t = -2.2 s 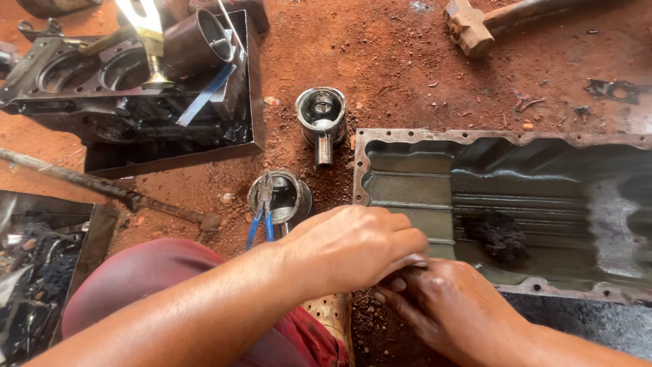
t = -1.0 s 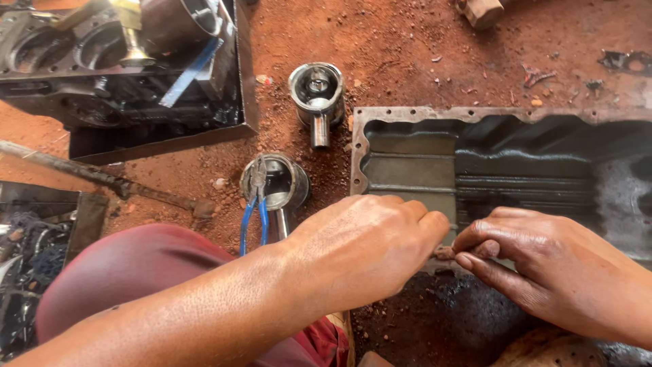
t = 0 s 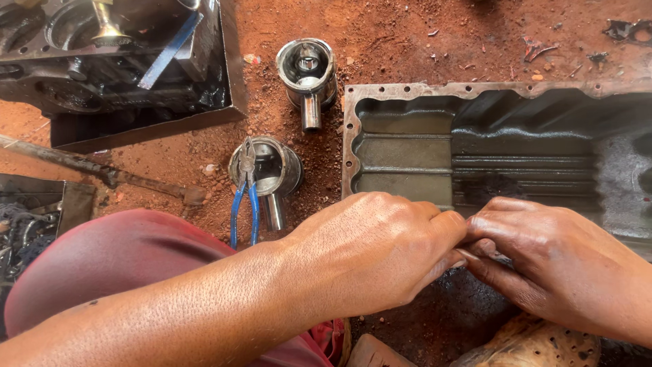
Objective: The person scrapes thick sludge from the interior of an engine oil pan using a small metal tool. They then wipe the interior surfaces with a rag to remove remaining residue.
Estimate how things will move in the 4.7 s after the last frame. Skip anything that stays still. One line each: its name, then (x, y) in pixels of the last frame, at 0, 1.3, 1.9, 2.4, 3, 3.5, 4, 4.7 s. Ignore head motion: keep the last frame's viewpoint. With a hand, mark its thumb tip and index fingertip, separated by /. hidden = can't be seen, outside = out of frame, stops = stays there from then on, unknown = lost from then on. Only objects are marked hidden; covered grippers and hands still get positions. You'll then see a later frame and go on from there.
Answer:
rusty orange-handled pliers: (464, 248) hidden (449, 251) (462, 247) (448, 236) (438, 229) (449, 231) (451, 221)
left hand: (462, 263)/(437, 244) (430, 194)/(445, 185) (443, 224)/(448, 211) (447, 239)/(448, 222) (457, 290)/(431, 270) (459, 221)/(465, 217) (452, 220)/(464, 222) (415, 224)/(420, 220)
right hand: (468, 269)/(468, 250) (382, 276)/(389, 271) (487, 261)/(478, 242) (488, 258)/(482, 238) (486, 253)/(469, 231) (436, 261)/(437, 243) (469, 244)/(460, 238) (465, 238)/(460, 218)

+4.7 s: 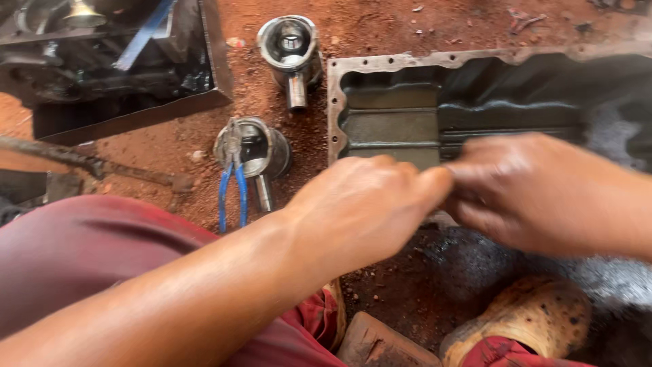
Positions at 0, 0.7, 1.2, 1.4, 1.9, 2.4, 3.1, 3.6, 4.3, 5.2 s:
rusty orange-handled pliers: (446, 194) (462, 215) (407, 198) (462, 209) (452, 218) (426, 211) (456, 174) (439, 197) (422, 200) (425, 191)
left hand: (409, 197)/(413, 193) (471, 253)/(449, 240) (403, 179)/(397, 180) (460, 242)/(450, 228) (445, 226)/(420, 221) (421, 209)/(407, 203) (446, 163)/(427, 167) (434, 205)/(412, 200) (395, 223)/(419, 204) (402, 211)/(416, 198)
right hand: (461, 212)/(456, 193) (470, 209)/(433, 183) (418, 245)/(419, 225) (458, 208)/(441, 188) (460, 236)/(452, 223) (428, 248)/(432, 235) (465, 161)/(455, 180) (443, 211)/(454, 206) (454, 251)/(414, 202) (433, 176)/(448, 216)

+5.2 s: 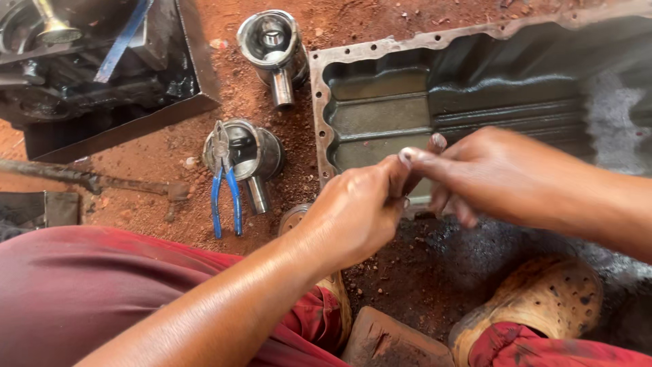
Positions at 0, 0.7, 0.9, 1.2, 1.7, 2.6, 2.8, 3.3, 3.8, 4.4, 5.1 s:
rusty orange-handled pliers: (410, 181) (409, 191) (409, 189) (410, 199) (426, 192) (393, 196) (374, 212) (369, 211) (426, 203) (412, 188) (425, 183)
left hand: (388, 204)/(402, 190) (402, 198)/(418, 188) (403, 205)/(413, 198) (415, 212)/(405, 203) (418, 212)/(408, 200) (393, 187)/(391, 184) (388, 213)/(395, 197) (374, 179)/(361, 199) (418, 161)/(417, 192) (393, 173)/(404, 197) (410, 162)/(407, 195)
right hand: (415, 166)/(436, 205) (443, 143)/(443, 154) (430, 187)/(420, 171) (431, 240)/(437, 211) (444, 201)/(427, 176) (413, 231)/(419, 197) (392, 264)/(396, 237) (363, 267)/(359, 243) (425, 216)/(426, 220) (424, 200)/(417, 187) (415, 190)/(412, 167)

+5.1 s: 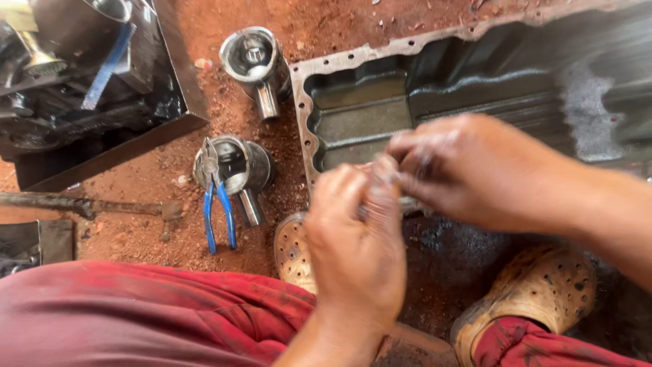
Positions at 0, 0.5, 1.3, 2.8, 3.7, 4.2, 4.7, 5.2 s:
rusty orange-handled pliers: (402, 181) (401, 199) (405, 207) (384, 202) (394, 194) (386, 198) (390, 204) (387, 204)
left hand: (380, 162)/(384, 195) (381, 170)/(392, 197) (388, 170)/(395, 192) (346, 190)/(362, 229) (376, 187)/(376, 216) (357, 177)/(368, 212) stops
right hand: (396, 188)/(392, 166) (401, 207)/(402, 183) (403, 209)/(407, 185) (394, 200)/(402, 182) (402, 177)/(410, 172) (397, 185)/(414, 171) (395, 186)/(417, 177) (395, 191)/(411, 176)

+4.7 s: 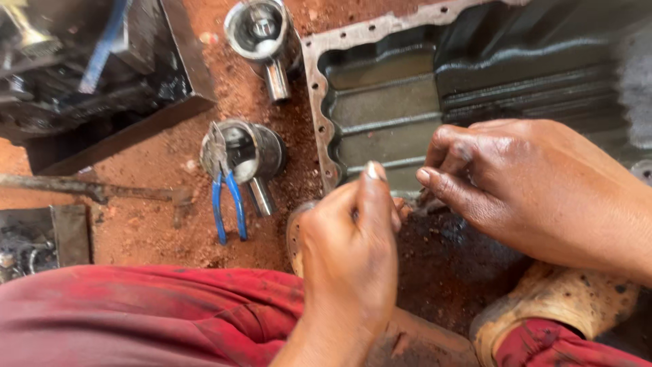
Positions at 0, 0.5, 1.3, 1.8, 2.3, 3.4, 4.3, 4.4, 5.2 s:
left hand: (376, 169)/(390, 216) (378, 172)/(390, 216) (376, 200)/(390, 222) (374, 190)/(391, 223) (363, 190)/(381, 230) (366, 186)/(382, 230) (375, 194)/(392, 223) (376, 195)/(391, 220) (377, 175)/(386, 220)
right hand: (422, 183)/(448, 172) (421, 188)/(440, 170) (420, 202)/(432, 180) (418, 182)/(440, 168) (420, 192)/(442, 174) (425, 183)/(437, 162) (423, 201)/(439, 178) (423, 200)/(438, 180) (428, 155)/(440, 162)

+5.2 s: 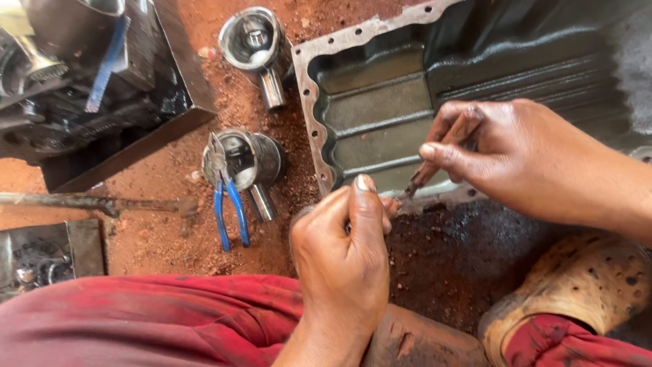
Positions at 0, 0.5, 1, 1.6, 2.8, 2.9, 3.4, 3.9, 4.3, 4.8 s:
rusty orange-handled pliers: (405, 195) (406, 189) (407, 198) (405, 196) (399, 203) (401, 200) (387, 123) (392, 109) (399, 111) (407, 191)
left hand: (362, 176)/(376, 220) (369, 178)/(385, 208) (387, 192)/(390, 218) (375, 191)/(387, 221) (316, 242)/(349, 238) (312, 243)/(354, 235) (401, 219)/(404, 211) (396, 220)/(403, 216) (380, 216)/(391, 212) (372, 212)/(394, 202)
right hand: (416, 153)/(430, 159) (425, 148)/(439, 154) (420, 176)/(431, 167) (418, 177)/(434, 163) (404, 179)/(415, 167) (416, 168)/(429, 168) (430, 28)/(435, 51) (428, 18)/(435, 57) (435, 25)/(442, 50) (428, 135)/(439, 149)

